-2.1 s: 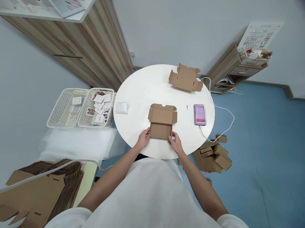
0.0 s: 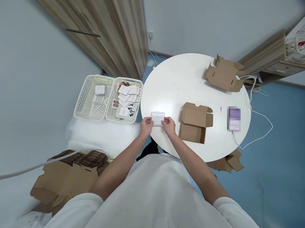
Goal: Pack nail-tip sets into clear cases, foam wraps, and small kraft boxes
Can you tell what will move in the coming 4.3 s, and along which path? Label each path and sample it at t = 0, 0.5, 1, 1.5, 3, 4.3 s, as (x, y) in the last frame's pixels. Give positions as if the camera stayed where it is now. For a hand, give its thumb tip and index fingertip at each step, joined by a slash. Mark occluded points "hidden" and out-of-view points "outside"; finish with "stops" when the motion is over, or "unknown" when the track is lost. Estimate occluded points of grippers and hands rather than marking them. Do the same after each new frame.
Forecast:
white foam-wrapped packet: (158, 118) (192, 133) (200, 136) (197, 135) (205, 142) (205, 142)
left hand: (153, 121)/(151, 118) (183, 133)/(182, 129) (192, 138)/(190, 131) (190, 142)/(188, 136) (185, 126)/(176, 117) (184, 124)/(184, 127)
right hand: (162, 121)/(163, 119) (194, 135)/(194, 132) (200, 137)/(200, 133) (197, 138)/(194, 133) (212, 120)/(207, 121) (213, 133)/(208, 127)

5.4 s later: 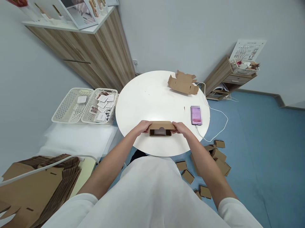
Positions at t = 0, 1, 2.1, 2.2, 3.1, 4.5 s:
left hand: (152, 122)/(152, 125) (151, 140)/(151, 128) (151, 131)/(151, 124) (151, 131)/(151, 124) (152, 129)/(151, 124) (154, 137)/(150, 134)
right hand: (173, 123)/(172, 128) (169, 141)/(170, 130) (172, 124)/(171, 126) (172, 124)/(171, 127) (172, 128)/(171, 125) (170, 139)/(171, 137)

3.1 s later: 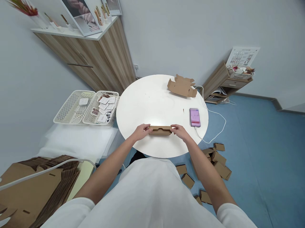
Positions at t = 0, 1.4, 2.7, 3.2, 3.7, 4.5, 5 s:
small kraft mailer box: (160, 130) (160, 136) (160, 138) (160, 137) (164, 142) (242, 184) (240, 178)
left hand: (152, 130)/(151, 126) (154, 139)/(150, 136) (150, 139)/(147, 136) (151, 140)/(150, 137) (156, 142)/(156, 137) (240, 183)/(236, 173) (218, 179)/(216, 173)
right hand: (171, 129)/(171, 127) (169, 140)/(171, 139) (169, 141)/(172, 138) (169, 140)/(170, 138) (173, 151)/(174, 148) unknown

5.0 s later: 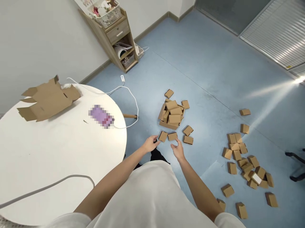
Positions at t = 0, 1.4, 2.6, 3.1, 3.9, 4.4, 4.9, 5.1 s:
card of reddish nail tips: outside outside outside outside outside outside (34, 213) (31, 218)
left hand: (159, 142)/(158, 136) outside outside unknown
right hand: (172, 144)/(175, 138) outside/(71, 222) outside outside outside (13, 223)/(21, 210) (42, 198)/(51, 193) (39, 206)/(52, 199)

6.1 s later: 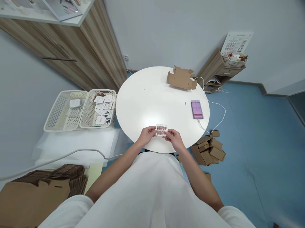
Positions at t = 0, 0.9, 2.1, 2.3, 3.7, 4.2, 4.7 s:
card of reddish nail tips: (162, 130) (155, 130) (131, 123) (131, 123) hidden hidden (130, 122)
left hand: (158, 131)/(158, 129) (152, 137)/(150, 123) (127, 128)/(128, 119) (127, 129)/(127, 120) (104, 121)/(103, 117) (75, 118)/(67, 116) (71, 117)/(71, 116)
right hand: (166, 133)/(166, 132) (159, 135)/(157, 129) (135, 127)/(132, 121) (134, 129)/(135, 121) (112, 117)/(113, 116) (81, 111)/(79, 110) (77, 117)/(75, 111)

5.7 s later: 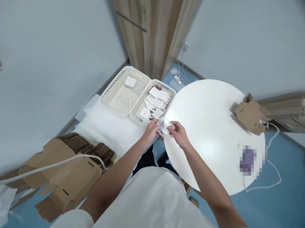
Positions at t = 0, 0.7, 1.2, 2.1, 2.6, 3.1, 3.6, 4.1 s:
clear plastic case: (164, 126) (224, 182) (232, 189) (233, 189) (236, 191) (245, 192) (246, 194) (230, 175)
left hand: (161, 126)/(162, 123) (227, 177)/(222, 169) (227, 201)/(227, 172) (232, 203)/(234, 174) (229, 198)/(241, 177) (244, 208)/(243, 179) (249, 210)/(246, 182) (222, 186)/(217, 173)
right hand: (170, 127)/(170, 124) (225, 198)/(231, 184) (232, 202)/(238, 194) (230, 202)/(238, 183) (234, 206)/(240, 186) (243, 206)/(247, 189) (253, 207)/(247, 188) (241, 177)/(232, 171)

